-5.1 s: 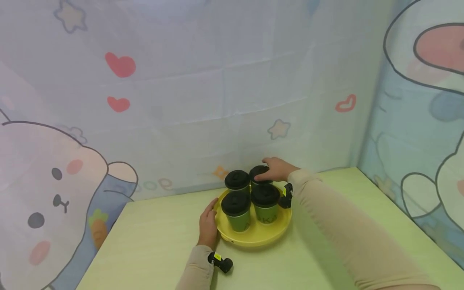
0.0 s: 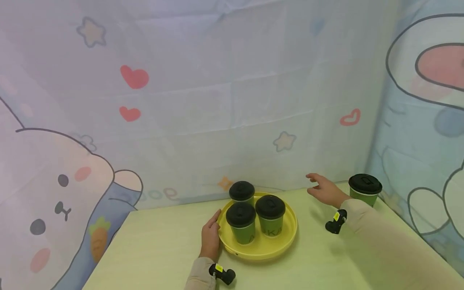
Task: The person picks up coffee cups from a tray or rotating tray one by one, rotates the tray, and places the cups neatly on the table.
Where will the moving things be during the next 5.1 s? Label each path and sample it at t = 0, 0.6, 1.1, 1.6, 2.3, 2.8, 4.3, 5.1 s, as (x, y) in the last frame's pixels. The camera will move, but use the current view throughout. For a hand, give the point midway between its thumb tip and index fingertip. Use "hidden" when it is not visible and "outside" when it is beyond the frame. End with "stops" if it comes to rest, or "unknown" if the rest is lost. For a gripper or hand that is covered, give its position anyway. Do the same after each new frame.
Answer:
left hand: (218, 213) (218, 212) (217, 212) (215, 215) (257, 239) (266, 246) (241, 247) (260, 246)
right hand: (300, 180) (287, 203) stops

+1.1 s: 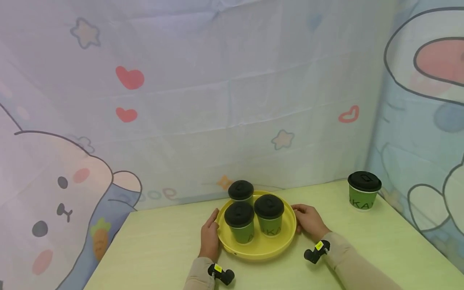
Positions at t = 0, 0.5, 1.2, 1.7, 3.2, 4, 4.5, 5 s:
left hand: (217, 211) (215, 214) (257, 239) (266, 245) (240, 247) (259, 245) (263, 249) (252, 250)

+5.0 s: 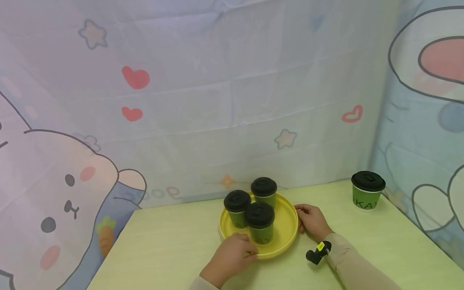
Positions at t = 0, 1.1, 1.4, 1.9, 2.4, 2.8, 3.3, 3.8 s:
left hand: (255, 248) (218, 213) stops
right hand: (289, 205) (289, 205) (289, 204) (289, 203) (275, 173) (258, 183) (256, 183) (262, 188)

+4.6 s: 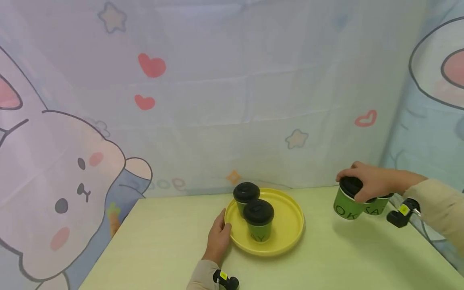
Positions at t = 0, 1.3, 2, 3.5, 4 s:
green coffee cup with black lid: (351, 199) (391, 224) (389, 220) stops
right hand: (337, 187) (379, 212) (376, 209) (370, 208) (343, 189)

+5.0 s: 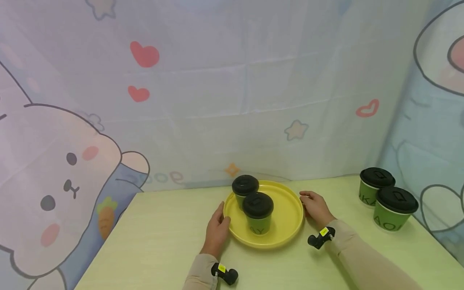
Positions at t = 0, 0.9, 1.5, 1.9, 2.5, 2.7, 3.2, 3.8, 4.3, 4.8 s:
left hand: (224, 204) (225, 203) (237, 211) (252, 228) (262, 241) (260, 240) (251, 238) (242, 236) (251, 230) (270, 236)

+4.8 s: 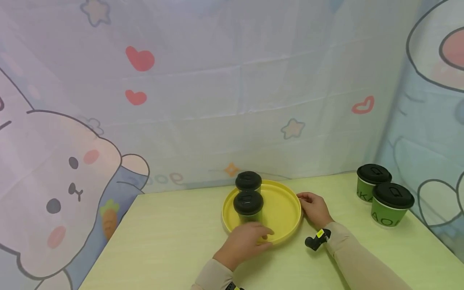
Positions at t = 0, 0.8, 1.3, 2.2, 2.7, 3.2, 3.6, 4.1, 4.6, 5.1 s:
left hand: (269, 234) (267, 237) (257, 238) (249, 230) (268, 236) (259, 236) (246, 233) (238, 230) (218, 200) (222, 205)

